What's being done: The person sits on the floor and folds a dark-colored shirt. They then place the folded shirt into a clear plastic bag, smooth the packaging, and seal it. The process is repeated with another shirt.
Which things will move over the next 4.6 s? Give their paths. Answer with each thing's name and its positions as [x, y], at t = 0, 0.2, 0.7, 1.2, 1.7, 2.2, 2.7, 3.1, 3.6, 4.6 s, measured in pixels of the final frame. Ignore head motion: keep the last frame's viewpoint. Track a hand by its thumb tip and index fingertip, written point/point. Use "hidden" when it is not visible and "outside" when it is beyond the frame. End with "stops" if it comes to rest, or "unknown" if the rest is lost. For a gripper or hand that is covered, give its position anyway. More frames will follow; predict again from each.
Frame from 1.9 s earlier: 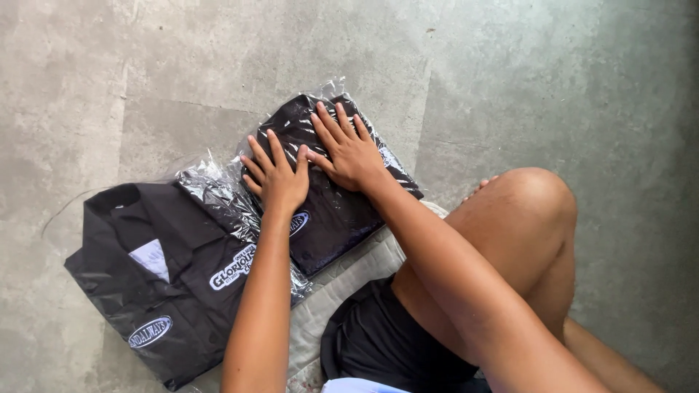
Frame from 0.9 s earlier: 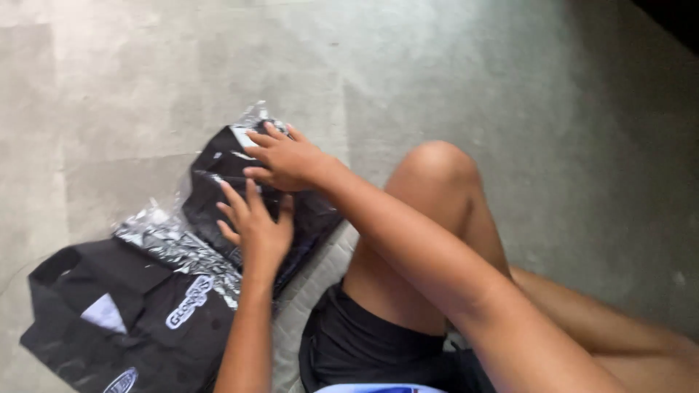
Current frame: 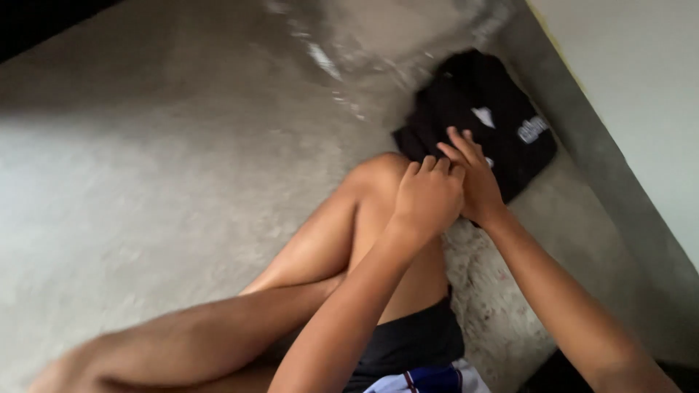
dark folded collared shirt with logo patches: [481, 122] [481, 122] [478, 156] [483, 153] [486, 153] [472, 174] [504, 174] [509, 174] [327, 94] [203, 242]
left hand: [456, 186]/[455, 176] [474, 213]/[469, 189] [455, 232]/[453, 193] [451, 170]/[451, 166] [471, 156]/[428, 158] [440, 167]/[429, 162] [464, 227]/[505, 180] [481, 204]/[484, 165] [212, 137]/[178, 116] [113, 258]/[124, 264]
right hand: [437, 183]/[440, 143] [451, 222]/[467, 182] [469, 262]/[463, 210] [492, 205]/[491, 199] [530, 202]/[526, 196] [518, 201]/[494, 193] [517, 132]/[502, 122] [535, 127]/[524, 109] [393, 12]/outside [164, 192]/[178, 173]

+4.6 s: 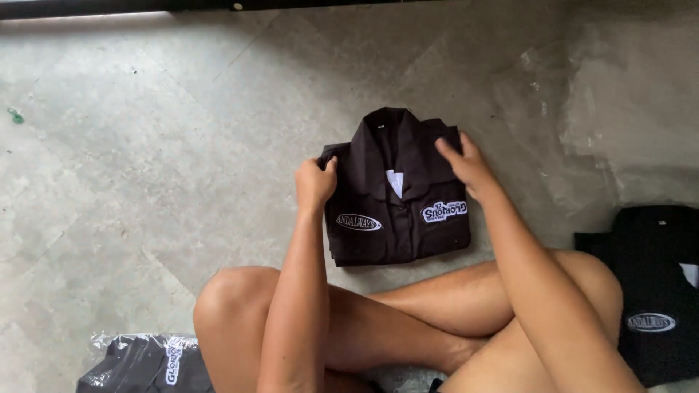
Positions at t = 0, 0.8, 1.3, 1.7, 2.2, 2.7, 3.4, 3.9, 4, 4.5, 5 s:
left hand: [333, 159]/[328, 169] [401, 169]/[413, 128] [416, 179]/[420, 172] [422, 168]/[423, 164] [418, 170]/[430, 147] [408, 165]/[420, 142] [402, 159]/[386, 146] [376, 156]/[353, 143] [375, 157]/[354, 144] [366, 162]/[360, 147] [363, 154]/[358, 156]
right hand: [433, 138]/[439, 132] [432, 161]/[435, 149] [447, 142]/[451, 121] [439, 140]/[444, 127] [441, 142]/[443, 136] [444, 153]/[434, 136] [438, 138]/[453, 135] [411, 153]/[421, 137] [415, 152]/[419, 138] [415, 139]/[419, 129] [410, 140]/[416, 134]

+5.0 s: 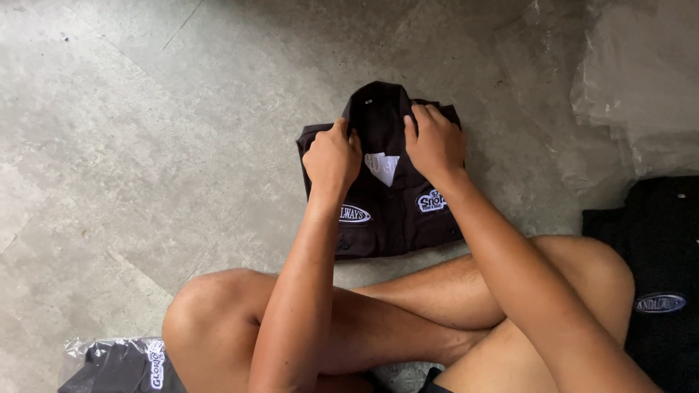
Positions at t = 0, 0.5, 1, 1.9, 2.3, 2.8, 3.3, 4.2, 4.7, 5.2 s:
clear plastic bag: hidden hidden hidden [681, 58] outside [671, 57] [694, 43] [404, 146] [398, 169] [391, 170]
left hand: [352, 134]/[346, 135] [376, 150]/[336, 125] [441, 139]/[423, 129] [604, 81]/[582, 79] [623, 57]/[597, 41] [575, 68]/[568, 64] [571, 60]/[560, 60] [309, 176]/[301, 172] [297, 175]/[302, 182] [290, 177]/[289, 187]
right hand: [407, 116]/[413, 108] [385, 159]/[415, 114] [481, 108]/[477, 99] outside outside outside outside [432, 224]/[436, 234] [419, 123]/[420, 101] [415, 98]/[404, 60]

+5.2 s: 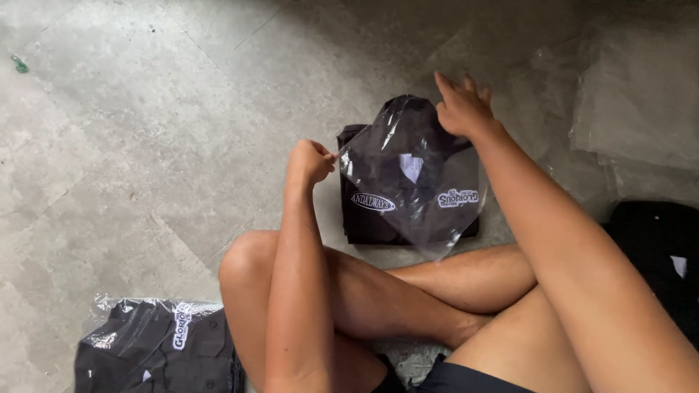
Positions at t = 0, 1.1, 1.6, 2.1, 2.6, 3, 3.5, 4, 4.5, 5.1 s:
dark folded collared shirt with logo patches: [410, 177] [410, 177] [410, 177] [410, 177] [410, 177] [412, 179] [417, 178] [435, 154] [436, 147] [441, 152]
clear plastic bag: [417, 162] [396, 170] [385, 163] [388, 160] [387, 149] [381, 153] [376, 143] [351, 141] [326, 143] [293, 164]
left hand: [333, 158]/[331, 165] [362, 207]/[342, 213] [336, 249]/[316, 242] [342, 240]/[336, 239] [344, 192]/[329, 194] [391, 193]/[392, 164] [406, 176]/[403, 135] [402, 165]/[382, 153] [375, 164]/[363, 128] [330, 166]/[331, 146]
right hand: [445, 101]/[438, 72] [401, 192]/[396, 173] [482, 166]/[508, 166] [467, 184]/[476, 187] [457, 178]/[468, 189] [458, 168]/[471, 170] [448, 162]/[453, 164] [466, 155]/[465, 170] [462, 192]/[504, 172] [415, 168]/[422, 145]

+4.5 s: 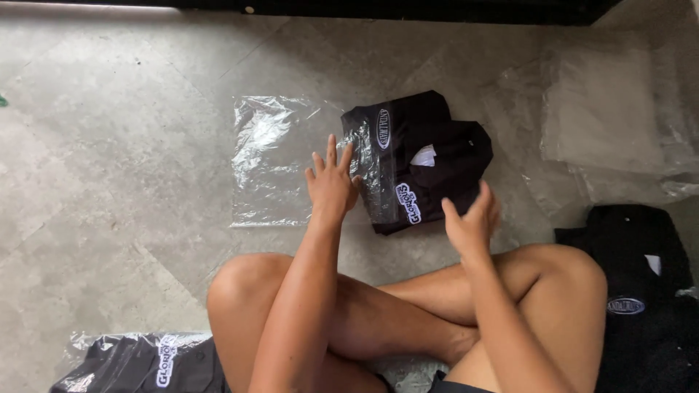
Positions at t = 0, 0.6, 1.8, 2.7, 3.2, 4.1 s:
dark folded collared shirt with logo patches: [417, 162] [422, 166] [422, 163] [430, 196] [428, 203] [431, 206]
clear plastic bag: [311, 162] [279, 184] [265, 185] stops
left hand: [360, 180]/[347, 146] [316, 184]/[316, 165] [368, 181]/[381, 171] [384, 214]/[373, 188] [363, 220]/[358, 201] [380, 237]/[389, 218]
right hand: [444, 202]/[483, 182] [399, 182]/[404, 160] [408, 120]/[403, 106] [428, 205]/[419, 179] [421, 240]/[419, 222] [443, 214]/[444, 203]

